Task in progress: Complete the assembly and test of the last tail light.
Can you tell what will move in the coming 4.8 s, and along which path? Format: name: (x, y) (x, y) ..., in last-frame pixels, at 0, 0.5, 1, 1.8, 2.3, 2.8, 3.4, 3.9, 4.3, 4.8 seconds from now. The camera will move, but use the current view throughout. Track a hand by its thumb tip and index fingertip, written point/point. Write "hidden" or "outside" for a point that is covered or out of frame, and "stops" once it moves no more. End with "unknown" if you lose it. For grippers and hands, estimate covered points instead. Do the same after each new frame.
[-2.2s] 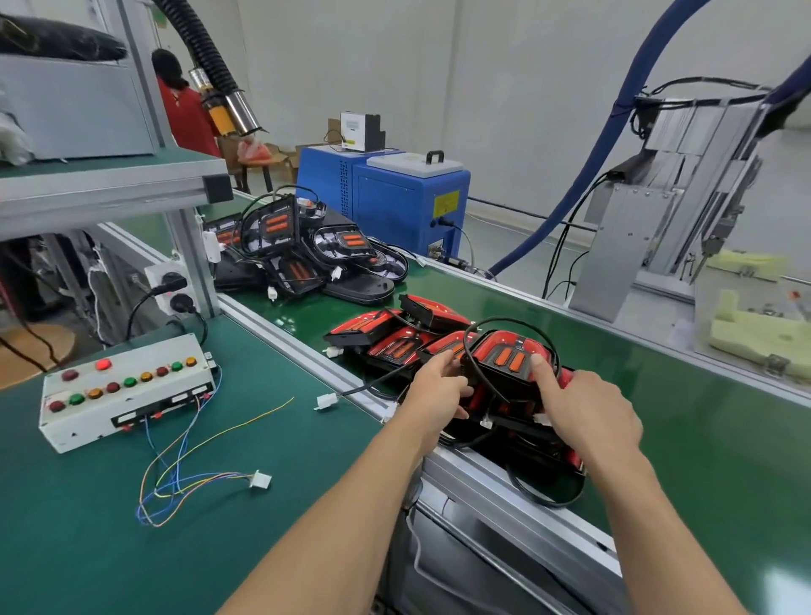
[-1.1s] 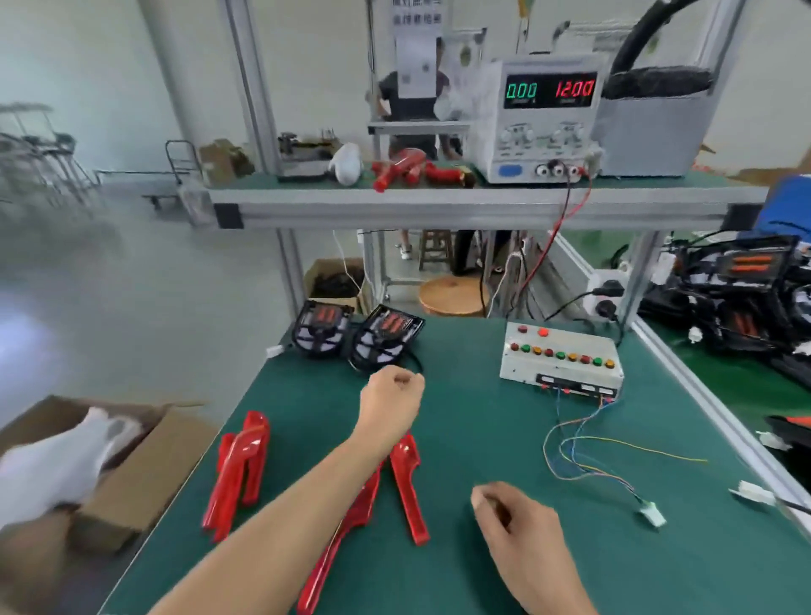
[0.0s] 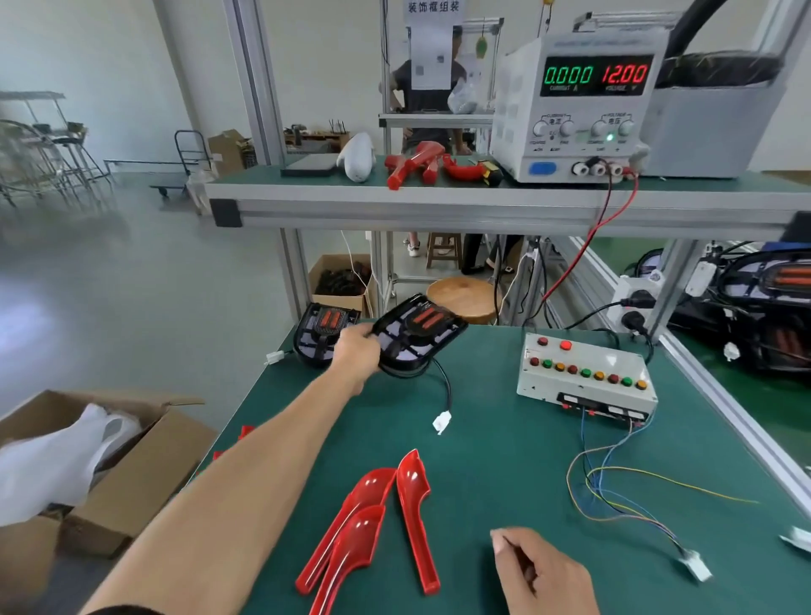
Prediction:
black tail light with cable: (416, 332) (531, 435) (504, 504) (506, 506) outside outside outside stops
red curved housing piece: (416, 517) (416, 517) (415, 537) outside (554, 501) (533, 530) (524, 528) (515, 532) (508, 537) (511, 541)
left hand: (369, 342)/(385, 336) (450, 397)/(478, 389) (430, 455)/(458, 446) (429, 456)/(465, 460) (448, 542)/(482, 535) (441, 537)/(450, 496) (492, 564)/(488, 521) (492, 573)/(480, 520) (488, 579)/(479, 533) (484, 584)/(478, 540)
right hand: (495, 554)/(489, 558) (569, 603)/(567, 578) outside outside (636, 571)/(616, 612) (607, 543)/(582, 563) (579, 560)/(591, 564) (584, 579)/(583, 571) (580, 573)/(570, 546) (596, 581)/(595, 533)

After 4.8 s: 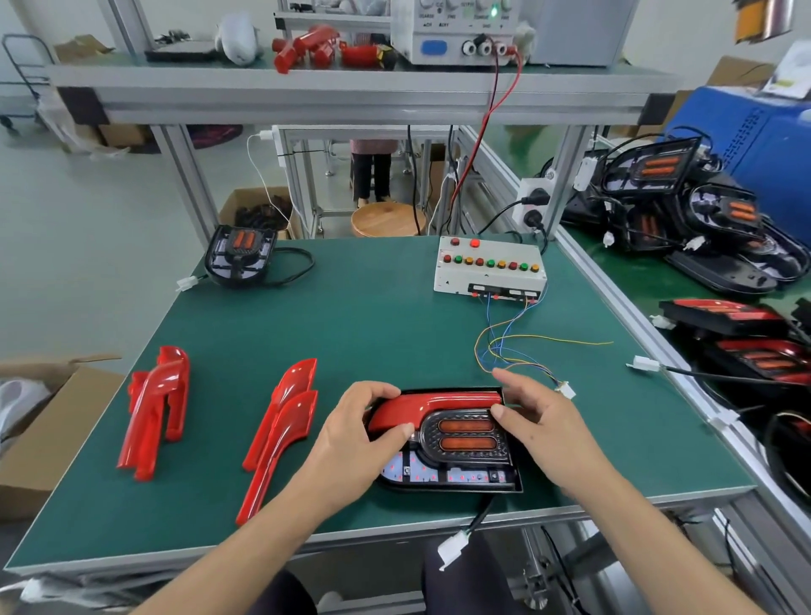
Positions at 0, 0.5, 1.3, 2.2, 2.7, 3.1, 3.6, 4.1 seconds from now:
black tail light with cable: (447, 441) (450, 444) (447, 431) (434, 402) (435, 405) stops
red curved housing piece: (431, 404) (432, 407) (440, 391) (432, 366) (434, 369) stops
left hand: (403, 427)/(396, 396) (407, 432)/(403, 398) (382, 399)/(384, 382) (391, 357)/(393, 354) (393, 359)/(398, 352) (388, 362)/(397, 350) (375, 345)/(399, 348) (378, 354)/(400, 350)
right hand: (490, 409)/(489, 374) (494, 397)/(489, 390) (500, 391)/(498, 383) (494, 367)/(482, 353) (490, 368)/(479, 352) (479, 387)/(480, 365) (480, 382)/(477, 369) (488, 386)/(475, 367)

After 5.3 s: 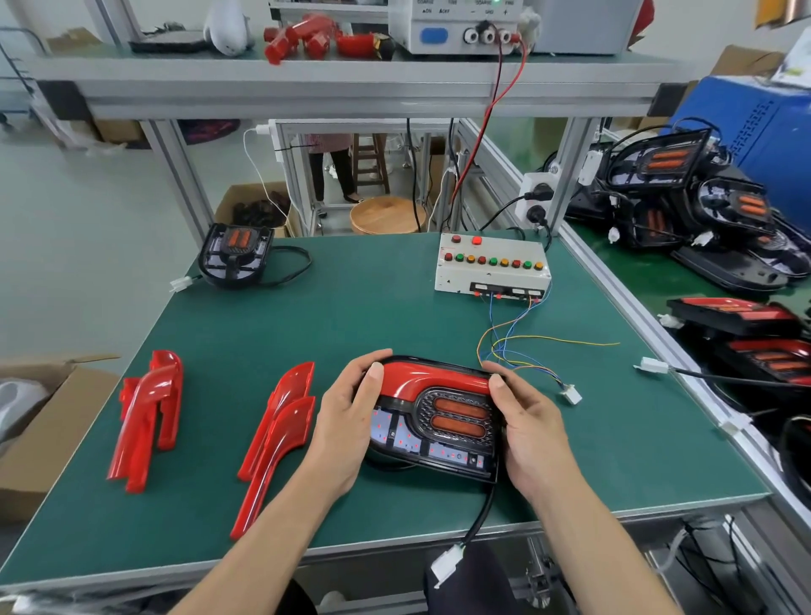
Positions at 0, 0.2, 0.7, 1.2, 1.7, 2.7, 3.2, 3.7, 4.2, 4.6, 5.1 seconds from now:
red curved housing piece: (431, 378) (430, 376) (431, 380) (427, 379) (429, 380) (431, 381) (443, 378) (447, 376) (452, 373) stops
left hand: (378, 365)/(393, 354) (381, 361)/(391, 360) (374, 361)/(393, 359) (376, 358)/(395, 361) (374, 355)/(404, 372) (383, 354)/(402, 360) (403, 367)/(404, 360) (416, 353)/(412, 344) (425, 351)/(420, 336) (423, 348)/(419, 333) (427, 343)/(417, 334)
right hand: (489, 379)/(479, 366) (489, 382)/(479, 370) (477, 390)/(488, 357) (474, 392)/(473, 375) (475, 394)/(475, 384) (478, 398)/(478, 394) (488, 405)/(490, 400) (488, 411)/(483, 401) (494, 413)/(490, 403) (478, 390)/(485, 397) (486, 403)/(480, 391)

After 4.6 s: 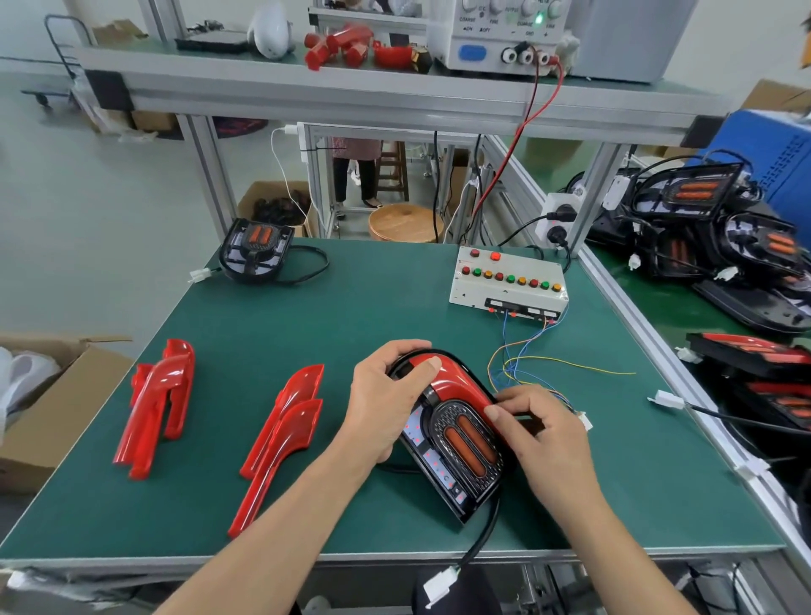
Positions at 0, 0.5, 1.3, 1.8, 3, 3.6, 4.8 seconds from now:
black tail light with cable: (452, 434) (451, 434) (458, 435) (461, 436) (447, 424) (449, 416) (421, 400)
red curved housing piece: (460, 384) (458, 384) (467, 387) (469, 392) (461, 385) (463, 381) (439, 365)
left hand: (436, 362)/(433, 346) (441, 357)/(430, 347) (448, 364)/(436, 345) (451, 359)/(436, 342) (436, 342)/(430, 346) (438, 341)/(435, 341) (407, 333)/(401, 348)
right hand: (488, 409)/(495, 416) (495, 423)/(489, 410) (477, 363)/(475, 363) (448, 353)/(435, 388) (450, 350)/(436, 373) (444, 339)/(432, 353) (472, 402)/(453, 393)

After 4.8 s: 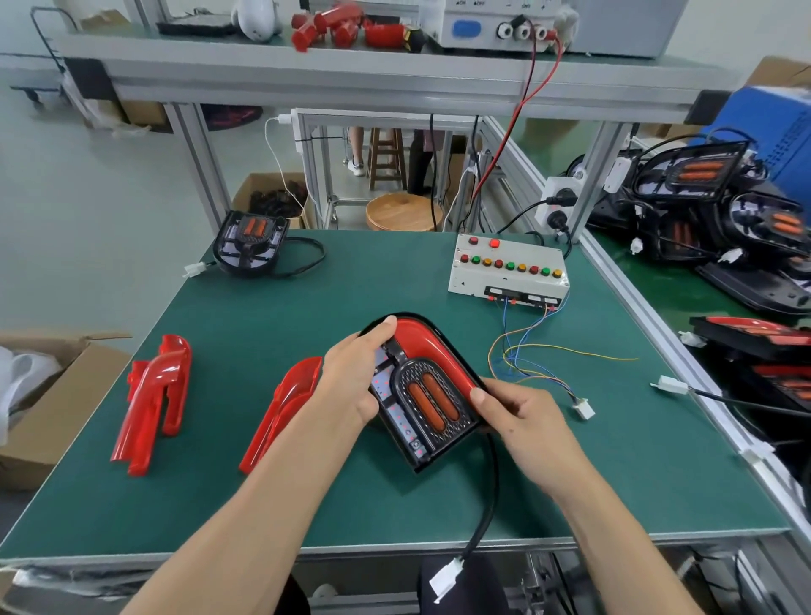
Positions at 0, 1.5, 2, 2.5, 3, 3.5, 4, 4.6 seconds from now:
black tail light with cable: (421, 391) (439, 398) (445, 406) (435, 410) (439, 410) (441, 408) (444, 402) (427, 363)
red curved housing piece: (438, 355) (451, 364) (461, 375) (451, 377) (455, 379) (459, 379) (462, 373) (446, 332)
red curved housing piece: (129, 406) (129, 406) (125, 397) (121, 389) (372, 394) (396, 386) (409, 398) (395, 370)
left hand: (405, 323)/(400, 339) (418, 332)/(408, 346) (140, 364)/(122, 385) (132, 409)/(108, 433) (384, 407)/(358, 377) (419, 406)/(390, 361) (443, 412)/(412, 366) (436, 384)/(418, 375)
right hand: (471, 391)/(453, 382) (484, 419)/(477, 395) (504, 425)/(506, 405) (490, 420)/(481, 403) (490, 423)/(480, 406) (493, 421)/(482, 401) (501, 415)/(489, 397) (488, 390)/(505, 377)

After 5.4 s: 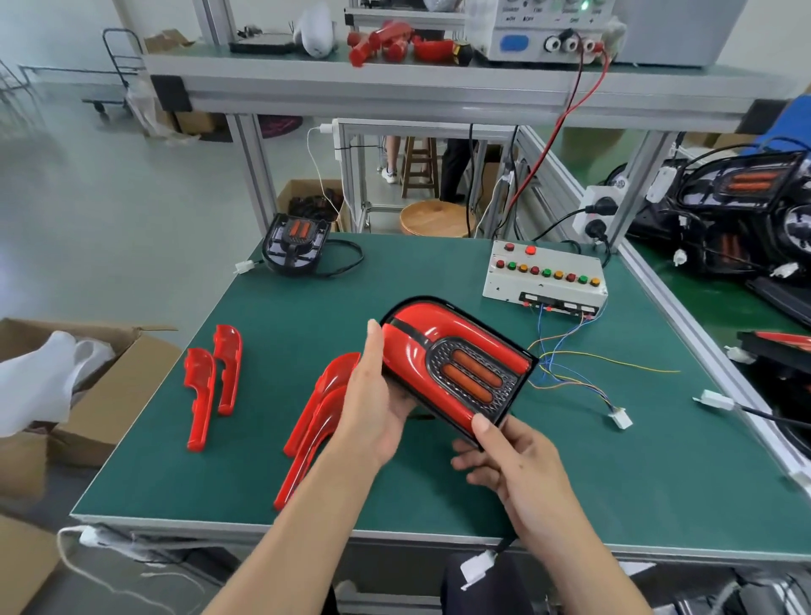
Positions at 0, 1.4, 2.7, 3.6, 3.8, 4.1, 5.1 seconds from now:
black tail light with cable: (456, 368) (441, 358) (442, 359) (444, 358) (448, 359) stops
red curved housing piece: (471, 334) (454, 329) (454, 327) (460, 325) (463, 326) (463, 327) (462, 334)
left hand: (381, 322)/(420, 337) (369, 332)/(406, 335) (428, 359)/(417, 339) (419, 353)/(423, 337) (419, 350)/(428, 337) (369, 337)/(414, 334) (381, 338)/(404, 339)
right hand: (478, 420)/(462, 422) (469, 410)/(472, 418) (473, 406)/(471, 412) (476, 404)/(455, 389) (480, 404)/(456, 392) (471, 409)/(452, 392) (461, 422)/(441, 414)

